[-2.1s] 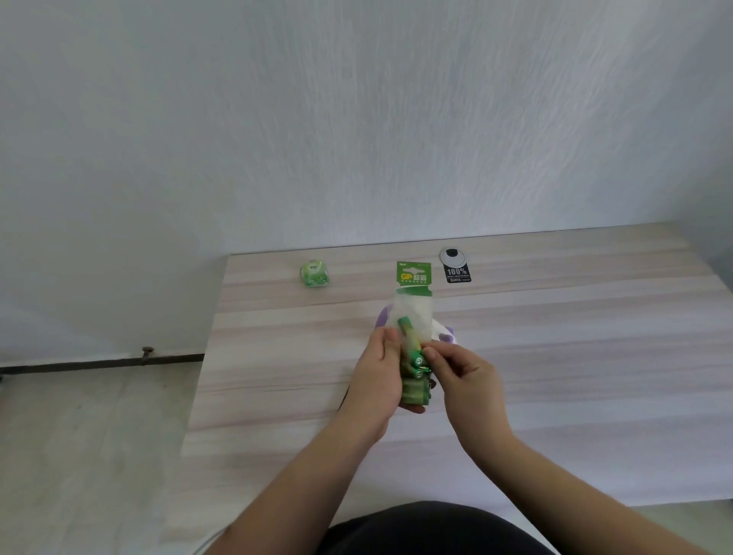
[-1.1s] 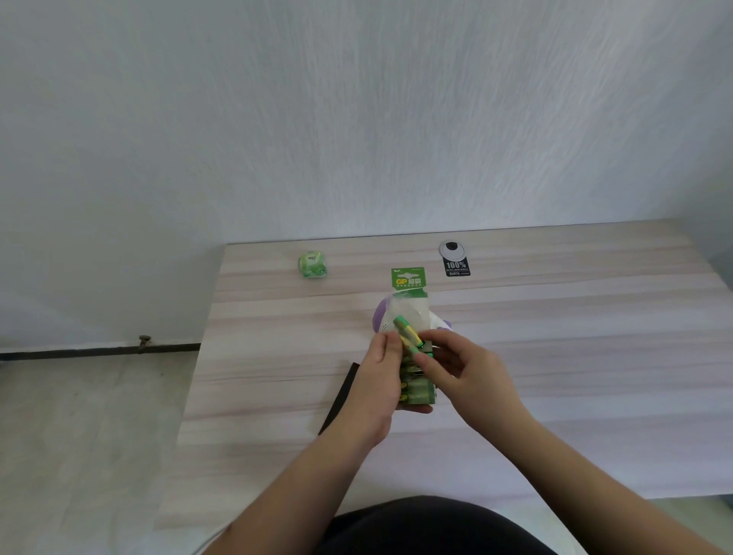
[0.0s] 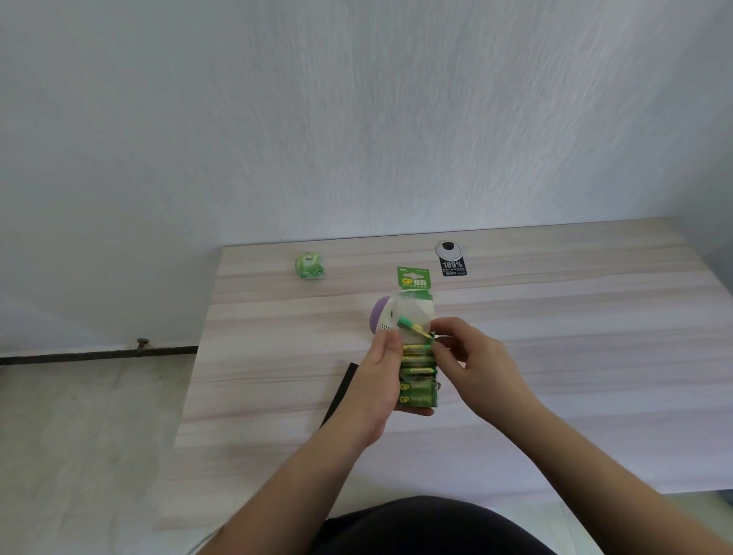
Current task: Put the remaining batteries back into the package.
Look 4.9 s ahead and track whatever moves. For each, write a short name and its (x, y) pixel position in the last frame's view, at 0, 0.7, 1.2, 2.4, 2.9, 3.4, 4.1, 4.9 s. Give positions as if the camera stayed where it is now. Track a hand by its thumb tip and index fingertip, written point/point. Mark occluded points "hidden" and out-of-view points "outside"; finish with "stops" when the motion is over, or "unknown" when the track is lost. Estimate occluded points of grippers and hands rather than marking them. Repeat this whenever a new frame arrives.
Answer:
green GP battery package: (417, 341) (420, 340) (421, 339) (399, 346) (394, 344) (383, 344) (350, 342) (331, 336)
left hand: (396, 327)/(419, 329) (394, 328)/(423, 334) (402, 327)/(424, 331) (385, 334)/(400, 342) (378, 333)/(389, 340) (373, 337)/(384, 349) (343, 334)/(349, 349) (324, 333)/(327, 345)
right hand: (433, 343)/(425, 332) (436, 331)/(424, 327) (439, 336)/(428, 321) (414, 371)/(413, 331) (407, 351)/(410, 332) (397, 344)/(389, 342) (365, 342)/(370, 331) (341, 350)/(342, 338)

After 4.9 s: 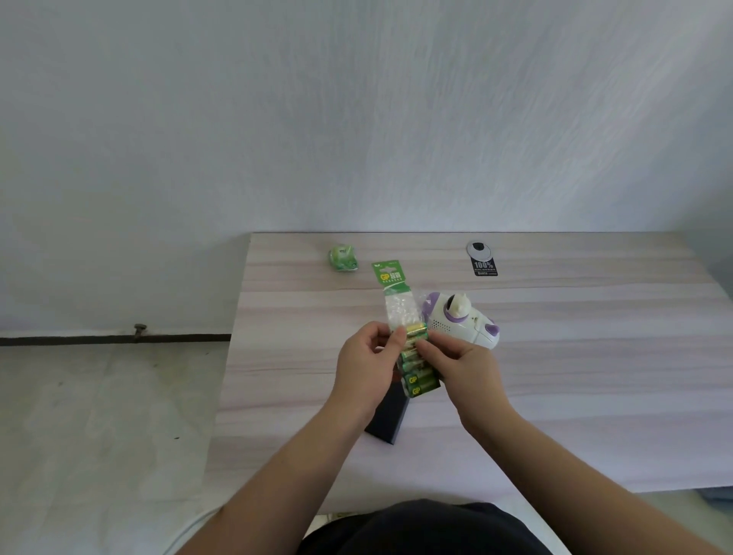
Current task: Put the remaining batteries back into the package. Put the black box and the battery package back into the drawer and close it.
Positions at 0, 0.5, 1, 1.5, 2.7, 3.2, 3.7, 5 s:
green GP battery package: (407, 328) (409, 324) (404, 336) (424, 339) (493, 383) (489, 369) (429, 425) hidden
flat black box: (389, 412) (389, 412) (389, 412) (389, 412) (400, 409) (422, 426) outside hidden
left hand: (402, 325)/(403, 338) (400, 322)/(407, 329) (396, 329)/(401, 338) (416, 330)/(421, 333) (412, 419)/(385, 406) (416, 413)/(394, 406) (312, 553)/(309, 515) unknown
right hand: (418, 343)/(416, 331) (422, 340)/(418, 336) (413, 351)/(405, 345) (434, 342)/(424, 342) (505, 383)/(494, 387) (500, 364)/(492, 375) (427, 398)/(443, 433) unknown

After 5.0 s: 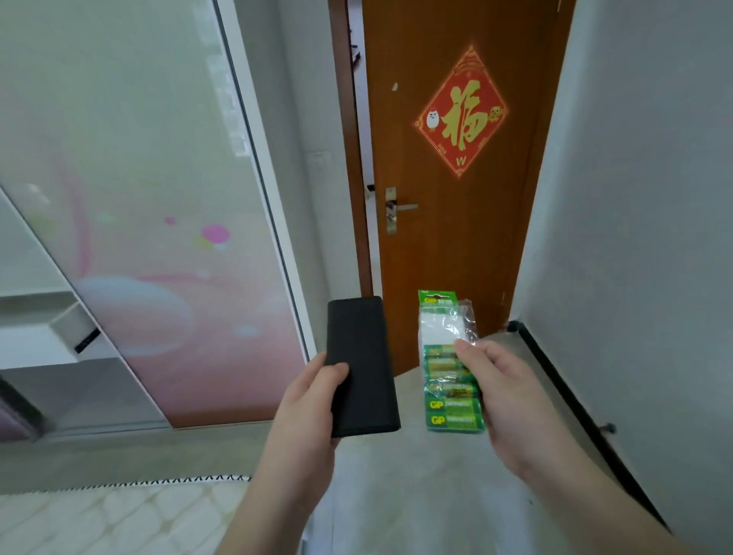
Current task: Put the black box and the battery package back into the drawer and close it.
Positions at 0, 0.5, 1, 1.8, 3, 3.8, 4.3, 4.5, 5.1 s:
green GP battery package: (448, 360) (425, 288) (317, 250) (279, 224) (177, 246) (110, 260) (16, 266) outside outside
flat black box: (361, 366) (357, 306) (273, 277) (243, 252) (151, 281) (82, 293) outside outside outside
left hand: (345, 364)/(361, 349) (350, 297)/(357, 278) (260, 265)/(264, 250) (241, 236)/(242, 225) (155, 261)/(139, 258) (82, 273)/(68, 269) outside outside outside
right hand: (455, 344)/(443, 353) (428, 274)/(421, 289) (317, 239)/(314, 251) (277, 219)/(283, 222) (174, 242)/(179, 245) (106, 257)/(110, 260) (12, 261)/(17, 267) outside outside

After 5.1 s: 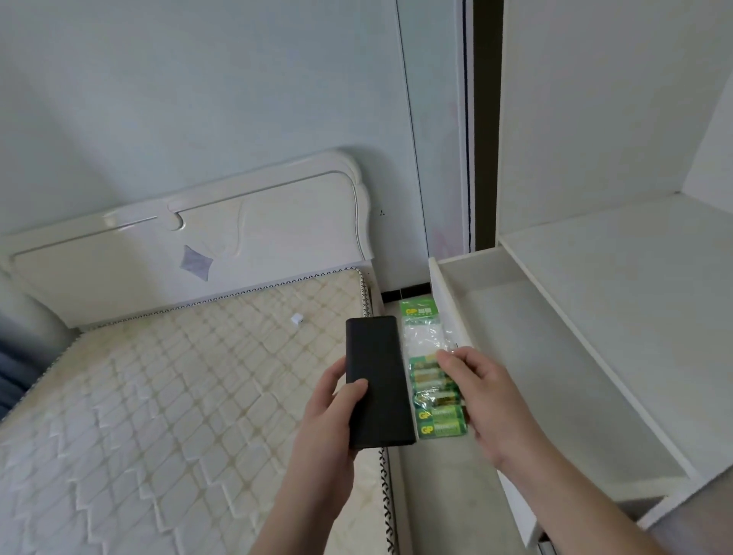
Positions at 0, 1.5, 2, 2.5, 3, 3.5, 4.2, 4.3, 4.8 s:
green GP battery package: (431, 368) (561, 195) (485, 149) (481, 182) (513, 238) (531, 265) (532, 272) (530, 272) (508, 226)
flat black box: (379, 382) (538, 178) (470, 114) (474, 158) (502, 204) (518, 234) (518, 244) (516, 245) (496, 203)
left hand: (367, 386)/(374, 355) (531, 293)/(547, 286) (503, 278)/(518, 272) (495, 299)/(508, 297) (517, 322)/(528, 323) (515, 341)/(524, 338) (514, 343)/(517, 338) (513, 343)/(518, 338) (518, 326)/(524, 327)
right hand: (435, 354)/(436, 371) (598, 340)/(585, 347) (540, 302)/(528, 308) (519, 326)/(509, 331) (547, 358)/(538, 366) (549, 374)/(546, 385) (549, 387)/(549, 394) (551, 389)/(552, 395) (545, 358)/(542, 361)

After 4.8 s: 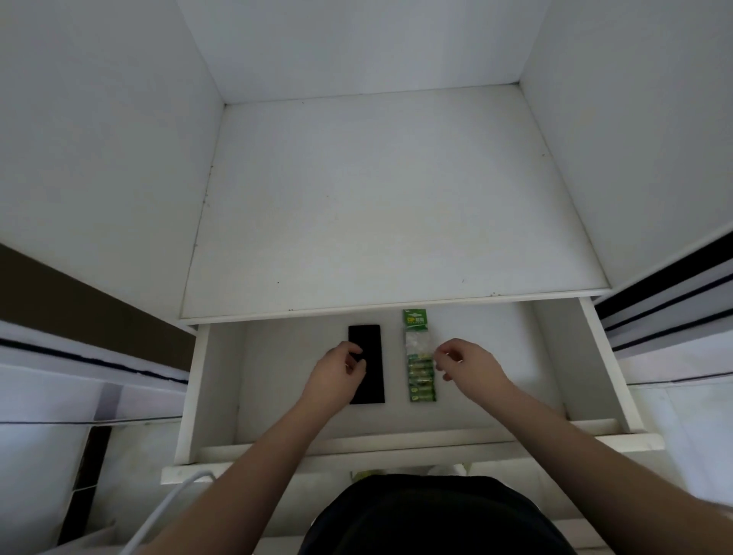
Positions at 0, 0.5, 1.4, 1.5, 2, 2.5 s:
white wardrobe drawer: (403, 387) (403, 390) (398, 354) (397, 350) (392, 334) (389, 327)
left hand: (363, 361)/(360, 352) (365, 474)/(374, 436) (339, 428)/(346, 398) (337, 429)/(346, 391) (343, 395)/(341, 346) (349, 378)/(336, 329)
right hand: (435, 352)/(433, 356) (434, 465)/(429, 439) (446, 409)/(443, 394) (442, 404)/(439, 386) (427, 365)/(433, 330) (437, 370)/(435, 320)

